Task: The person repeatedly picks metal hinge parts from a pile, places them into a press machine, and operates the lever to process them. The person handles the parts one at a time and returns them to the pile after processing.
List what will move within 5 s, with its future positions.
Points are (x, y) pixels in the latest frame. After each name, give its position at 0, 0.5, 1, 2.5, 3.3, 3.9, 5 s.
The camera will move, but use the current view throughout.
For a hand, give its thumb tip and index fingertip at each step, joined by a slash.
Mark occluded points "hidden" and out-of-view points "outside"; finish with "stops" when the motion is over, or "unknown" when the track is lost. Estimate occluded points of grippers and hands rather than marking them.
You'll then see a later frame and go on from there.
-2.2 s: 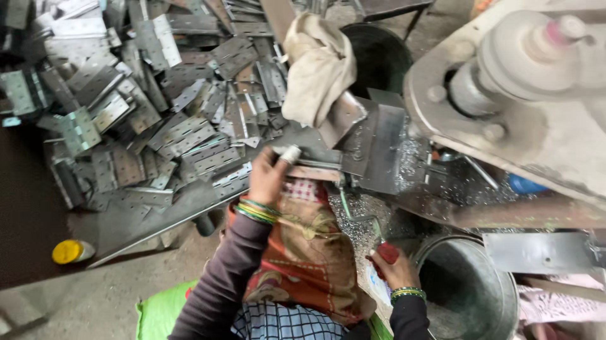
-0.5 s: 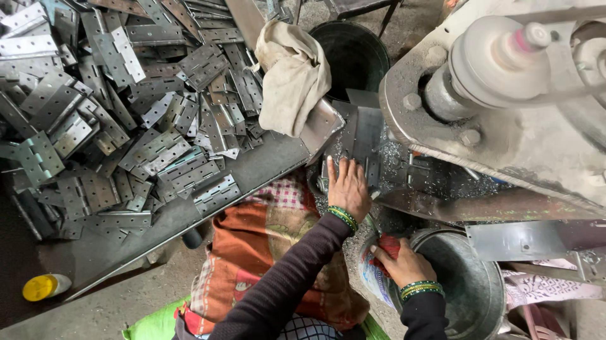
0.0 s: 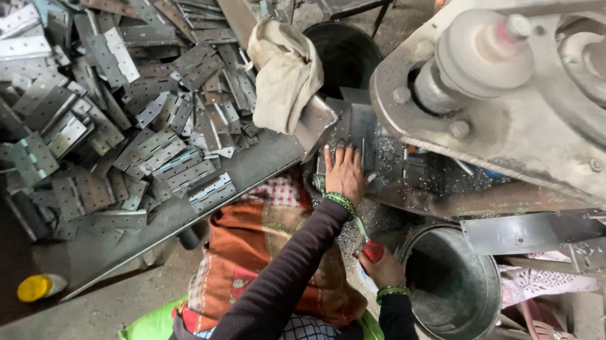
crank lever with red grip: (367, 241) (371, 236) (380, 231) (377, 235) (388, 231) (388, 232) (379, 233)
steel butt hinge: (352, 161) (359, 158) (360, 149) (364, 137) (365, 135) (368, 128) (370, 180)
left hand: (362, 175)/(356, 149) (357, 182)/(358, 158) (363, 165)/(362, 148) (363, 158)/(366, 143) (365, 155)/(368, 143) (364, 152)/(369, 134) (368, 188)/(380, 180)
right hand: (360, 252)/(377, 244) (361, 248)/(375, 246) (373, 248)/(390, 249) (367, 245)/(374, 247) (380, 245)/(398, 244) (381, 248)/(397, 250) (371, 246)/(379, 248)

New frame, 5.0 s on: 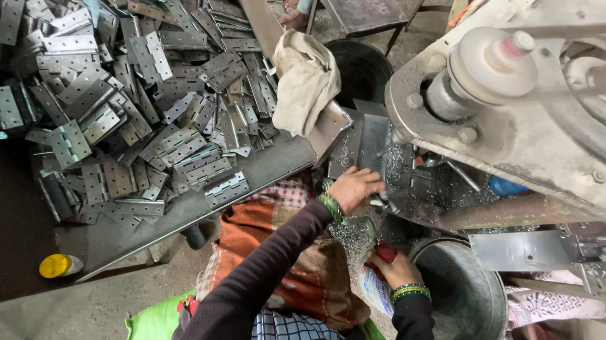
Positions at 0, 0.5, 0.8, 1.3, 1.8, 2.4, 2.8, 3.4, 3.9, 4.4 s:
crank lever with red grip: (378, 243) (378, 244) (383, 241) (383, 246) (374, 249) (375, 248) (370, 248) (379, 245) (376, 239) (372, 230)
steel butt hinge: (371, 189) (364, 174) (364, 169) (363, 167) (366, 159) (368, 148) (368, 140) hidden hidden hidden
left hand: (369, 197)/(382, 189) (374, 204)/(375, 182) (369, 191)/(363, 168) (367, 186)/(366, 166) (365, 178)/(367, 159) (364, 181)/(366, 164) (370, 168)/(369, 150) (371, 181)/(368, 162) (219, 163)/(208, 148) (188, 142)/(180, 123)
right hand: (369, 255)/(377, 257) (369, 253)/(377, 251) (378, 254)/(400, 254) (373, 261)/(391, 265) (364, 261)/(374, 254) (366, 258)/(373, 261) (359, 259)/(370, 257) (370, 256)/(384, 257) (355, 241)/(360, 233) (355, 231)/(358, 221)

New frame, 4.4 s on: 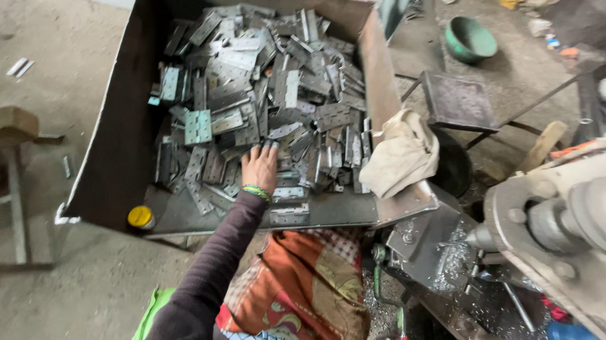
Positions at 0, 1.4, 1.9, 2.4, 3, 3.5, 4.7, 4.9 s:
crank lever with red grip: (400, 321) (399, 336) (394, 329) (390, 327) (391, 330) (408, 330) (404, 333) (390, 333)
steel butt hinge: hidden hidden hidden (308, 197) (421, 261) (420, 245) (426, 239) (427, 237)
left hand: (275, 165)/(277, 147) (263, 179)/(271, 163) (272, 172)/(275, 160) (299, 204)/(299, 189) (418, 298)/(428, 258) (414, 266)/(419, 248) (417, 263)/(426, 243) (413, 262)/(428, 240)
right hand: (382, 313)/(388, 304) outside outside (377, 336)/outside (378, 339)/outside outside outside (378, 337)/(392, 339)

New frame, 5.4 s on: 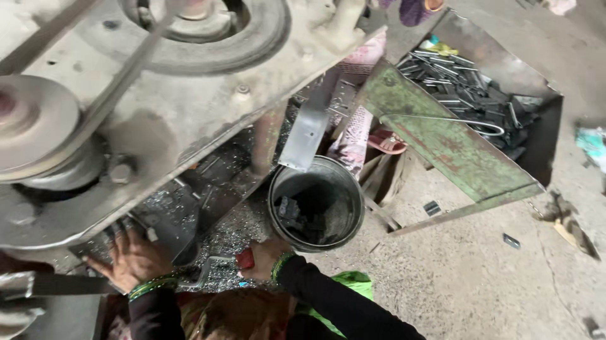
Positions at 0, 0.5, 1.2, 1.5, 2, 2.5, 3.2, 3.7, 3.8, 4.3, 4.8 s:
crank lever with red grip: (232, 260) (234, 256) (244, 246) (245, 254) (247, 251) (241, 246) (244, 249) (248, 252) (249, 252) (244, 257) (247, 244)
steel butt hinge: hidden hidden (122, 220) (120, 218) (109, 210) (164, 246) (156, 229) (146, 234) (145, 235) (143, 233) (137, 226)
left hand: (154, 237)/(126, 208) (158, 240)/(136, 217) (155, 233)/(133, 219) (148, 236)/(128, 217) (138, 224)/(122, 208) (188, 255)/(161, 240) (200, 246)/(179, 228) (175, 240)/(147, 229) (169, 244)/(146, 230) (177, 234)/(148, 229) (162, 239)/(143, 222)
right hand: (241, 273)/(252, 247) (242, 268)/(257, 249) (251, 263)/(260, 243) (248, 270)/(252, 257) (250, 268)/(261, 256) (245, 262)/(253, 246) (248, 266)/(256, 244) (251, 267)/(260, 246) (252, 268)/(257, 248) (245, 274)/(250, 258) (253, 262)/(265, 240)

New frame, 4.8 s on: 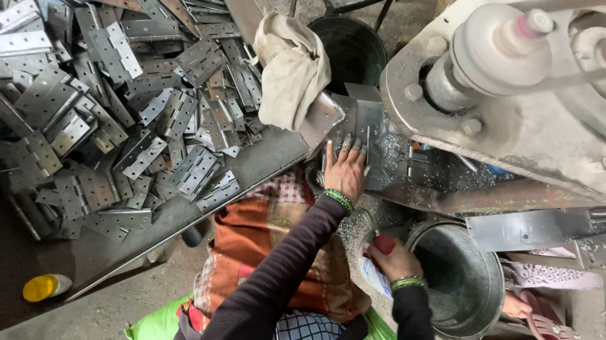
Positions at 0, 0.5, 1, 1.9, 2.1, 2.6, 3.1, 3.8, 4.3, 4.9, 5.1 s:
steel butt hinge: (358, 146) (359, 139) (362, 133) hidden hidden hidden hidden hidden hidden hidden hidden
steel butt hinge with greenish sheen: (195, 171) (195, 171) (195, 171) (195, 171) (195, 171) (199, 164) (181, 173) (361, 171) (352, 159) (359, 147) (359, 148)
left hand: (358, 170)/(363, 148) (356, 164)/(361, 142) (361, 165)/(362, 148) (367, 160)/(362, 137) (321, 188)/(321, 173) (211, 173)/(195, 160) (181, 173)/(183, 169) (362, 177)/(349, 154) (364, 182)/(359, 152) (362, 166)/(364, 145) (360, 170)/(361, 150)
right hand: (367, 248)/(387, 247) (373, 247)/(391, 248) (368, 249)/(382, 249) (366, 244)/(379, 239) (366, 242)/(376, 240) (370, 245)/(381, 244) (363, 243)/(378, 243) (361, 247)/(373, 241) (364, 247)/(382, 245) (366, 248)/(381, 245) (361, 249)/(374, 246)

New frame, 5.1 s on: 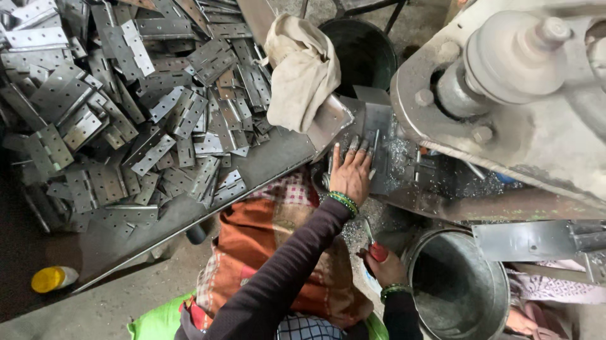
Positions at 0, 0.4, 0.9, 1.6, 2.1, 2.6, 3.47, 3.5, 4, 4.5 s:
crank lever with red grip: (372, 242) (371, 241) (379, 240) (380, 237) (377, 234) (385, 231) (372, 242) (372, 241) (375, 241) (383, 236)
steel butt hinge with greenish sheen: (366, 151) (368, 140) (372, 130) (367, 178) (368, 163) (359, 162) (368, 151) (369, 150) (369, 140) (371, 133)
left hand: (366, 173)/(368, 153) (365, 160)/(372, 137) (370, 147)/(373, 133) (363, 210)/(368, 174) (374, 179)/(373, 157) (362, 186)/(364, 162) (368, 175)/(370, 150) (368, 176)/(370, 150) (370, 163)/(370, 144) (372, 163)/(371, 146)
right hand: (364, 253)/(378, 250) (364, 251)/(381, 251) (371, 252)/(383, 254) (370, 249)/(386, 248) (371, 248)/(391, 245) (380, 243)/(405, 240) (367, 251)/(383, 249) (365, 251)/(381, 249) (369, 250)/(379, 248) (374, 250)/(390, 251)

